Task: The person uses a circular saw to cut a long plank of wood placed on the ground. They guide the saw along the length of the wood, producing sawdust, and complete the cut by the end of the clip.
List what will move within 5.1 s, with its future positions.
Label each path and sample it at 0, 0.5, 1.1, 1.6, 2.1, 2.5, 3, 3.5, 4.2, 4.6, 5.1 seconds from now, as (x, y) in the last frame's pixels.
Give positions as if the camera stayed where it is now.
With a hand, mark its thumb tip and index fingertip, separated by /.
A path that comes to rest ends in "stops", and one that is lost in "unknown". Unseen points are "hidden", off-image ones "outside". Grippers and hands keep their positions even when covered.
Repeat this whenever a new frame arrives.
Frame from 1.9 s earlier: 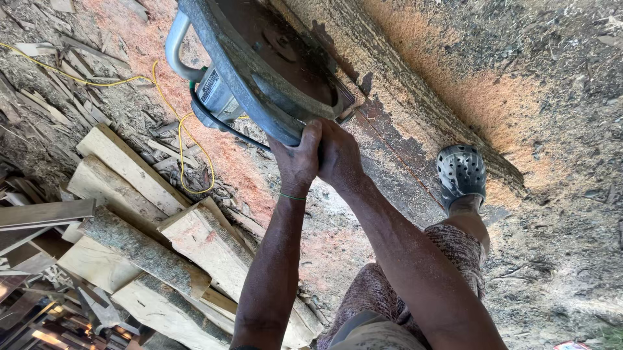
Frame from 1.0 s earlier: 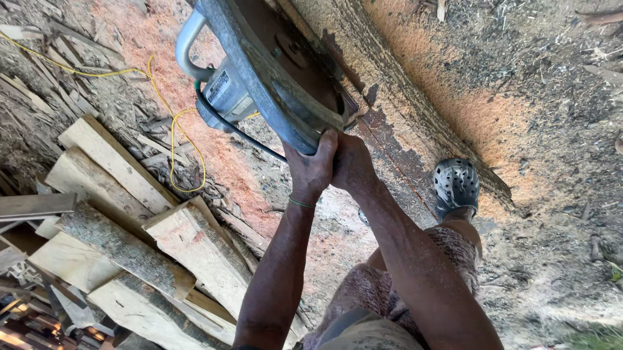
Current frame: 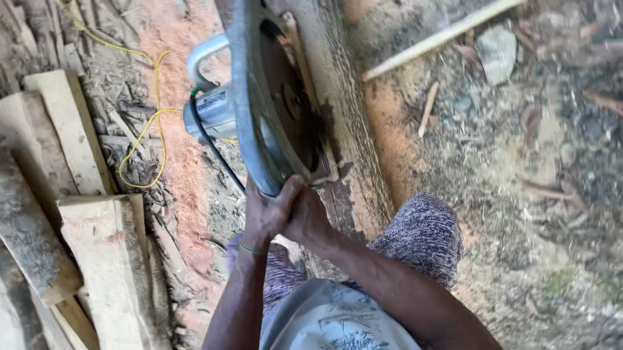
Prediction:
large grey circular saw: (259, 105) (249, 92) (243, 72) (244, 68) (244, 66) (241, 59) (237, 52) (236, 78) (277, 107) (256, 98) (211, 59)
left hand: (299, 174)/(266, 144) (287, 174)/(245, 123) (282, 160)/(236, 103) (286, 156)/(250, 109) (284, 151)/(250, 100) (280, 147)/(248, 101) (278, 139)/(250, 94) (277, 132)/(230, 82) (295, 117)/(275, 97) (288, 125)/(236, 79) (267, 120)/(216, 67)
right hand: (267, 203)/(276, 185) (277, 199)/(293, 180) (265, 197)/(284, 169) (267, 195)/(287, 162) (272, 196)/(286, 170) (265, 184)/(283, 163) (254, 172)/(273, 146) (247, 158)/(264, 136) (264, 149)/(281, 123) (257, 149)/(270, 132) (242, 142)/(255, 121)

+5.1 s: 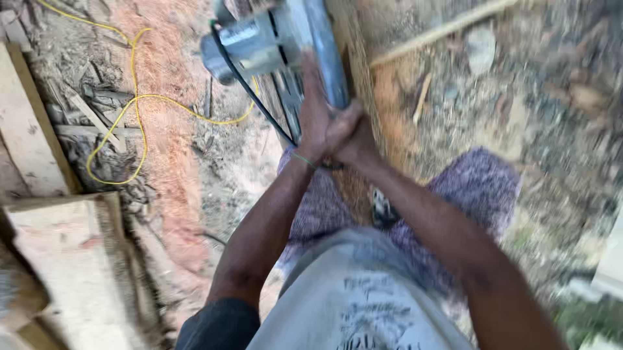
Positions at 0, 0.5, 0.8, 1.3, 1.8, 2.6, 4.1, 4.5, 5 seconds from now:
large grey circular saw: (297, 47) (310, 37) (314, 25) (313, 14) (316, 4) outside outside outside outside
left hand: (358, 107)/(304, 55) (354, 106)/(327, 87) (356, 101)/(346, 93) (355, 89)/(345, 83) (350, 82)/(338, 73) (344, 65)/(331, 56) (234, 1)/outside outside outside
right hand: (314, 129)/(324, 109) (313, 125)/(322, 110) (315, 121)/(323, 106) (313, 113)/(320, 99) (311, 104)/(318, 90) (305, 90)/(316, 75) (299, 64)/(308, 63) (292, 54)/(304, 48) (288, 48)/(301, 41)

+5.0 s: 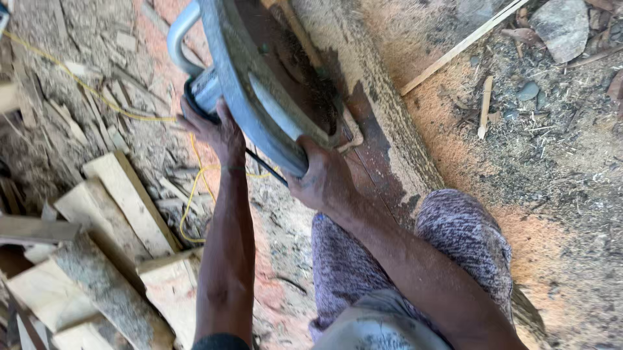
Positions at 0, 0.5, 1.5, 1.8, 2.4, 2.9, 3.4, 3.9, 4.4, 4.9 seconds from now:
large grey circular saw: (257, 80) (266, 81) (266, 87) (261, 90) (250, 77) (244, 71) (238, 65) (240, 56) (236, 48) (228, 49)
left hand: (223, 99)/(182, 96) (215, 161)/(183, 166) (254, 107)/(214, 73) (283, 149)/(249, 113) (305, 125)/(280, 103) (299, 115)/(272, 94) (290, 102)/(265, 81) (292, 101)/(269, 80) (285, 93)/(268, 78) (277, 75)/(258, 54)
right hand: (282, 164)/(296, 149) (285, 162)/(296, 146) (287, 165)/(296, 143) (281, 159)/(296, 130) (278, 155)/(291, 130) (271, 145)/(284, 124) (264, 132)/(276, 117) (263, 129)/(277, 114) (255, 124)/(273, 102) (249, 118)/(270, 88)

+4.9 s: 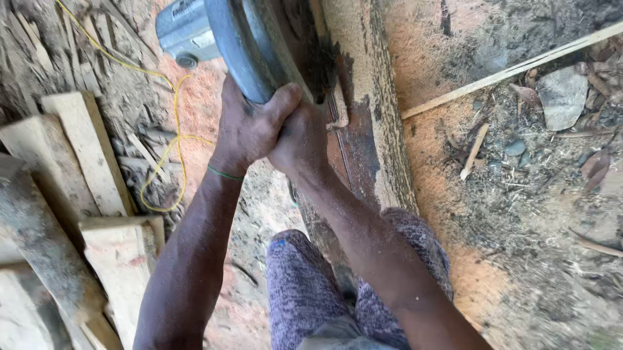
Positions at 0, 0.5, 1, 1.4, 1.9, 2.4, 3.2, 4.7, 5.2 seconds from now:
large grey circular saw: (247, 39) (270, 62) (288, 81) outside outside outside outside outside outside
right hand: (250, 115)/(280, 90) (289, 134)/(327, 93) (311, 114)/(344, 77) (254, 122)/(281, 93) (248, 94)/(277, 74) (232, 79)/(266, 70) (234, 65)/(263, 54) (218, 51)/(253, 30) (224, 43)/(252, 21)

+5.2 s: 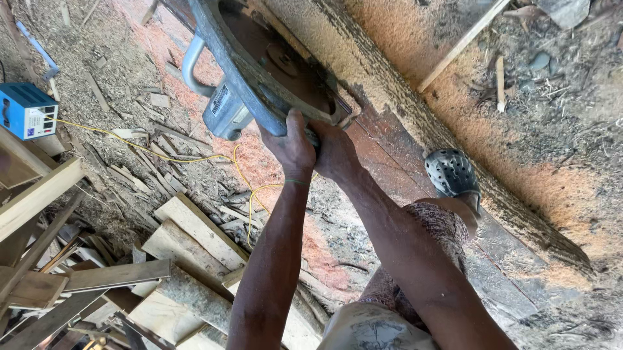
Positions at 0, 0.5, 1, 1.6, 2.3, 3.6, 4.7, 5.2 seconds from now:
large grey circular saw: (261, 70) (241, 82) (242, 80) (246, 71) (259, 84) (282, 115) (256, 70) (255, 63)
left hand: (293, 114)/(281, 106) (294, 120)/(255, 113) (289, 117)/(269, 103) (282, 109)/(265, 98) (293, 115)/(278, 103) (337, 158)/(309, 142) (297, 115)/(276, 101) (293, 110)/(274, 98)
right hand: (297, 156)/(302, 132) (295, 168)/(299, 135) (290, 157)/(297, 127) (291, 153)/(296, 124) (294, 155)/(301, 131) (322, 172)/(332, 158) (290, 139)/(301, 127) (288, 137)/(299, 121)

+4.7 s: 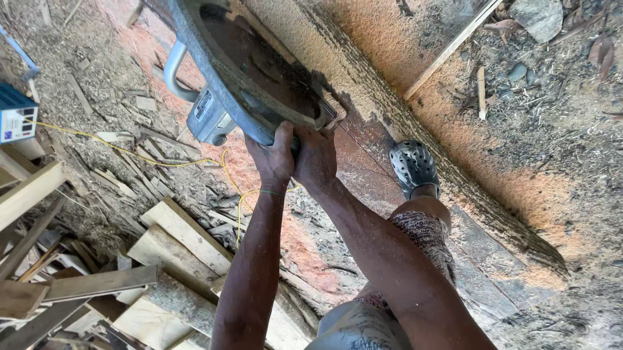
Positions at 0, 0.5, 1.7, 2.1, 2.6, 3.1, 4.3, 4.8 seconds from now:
large grey circular saw: (245, 80) (244, 72) (239, 70) (238, 73) (233, 77) (226, 75) hidden hidden
left hand: (287, 125)/(266, 110) (282, 121)/(264, 107) (281, 117)/(251, 97) (280, 116)/(254, 101) (280, 117)/(248, 98) (273, 112)/(241, 95) (303, 104)/(297, 109) unknown
right hand: (280, 147)/(290, 135) (278, 145)/(289, 129) (274, 149)/(280, 127) (273, 150)/(280, 129) (274, 150)/(280, 130) (271, 144)/(276, 126) (275, 130)/(283, 116) unknown

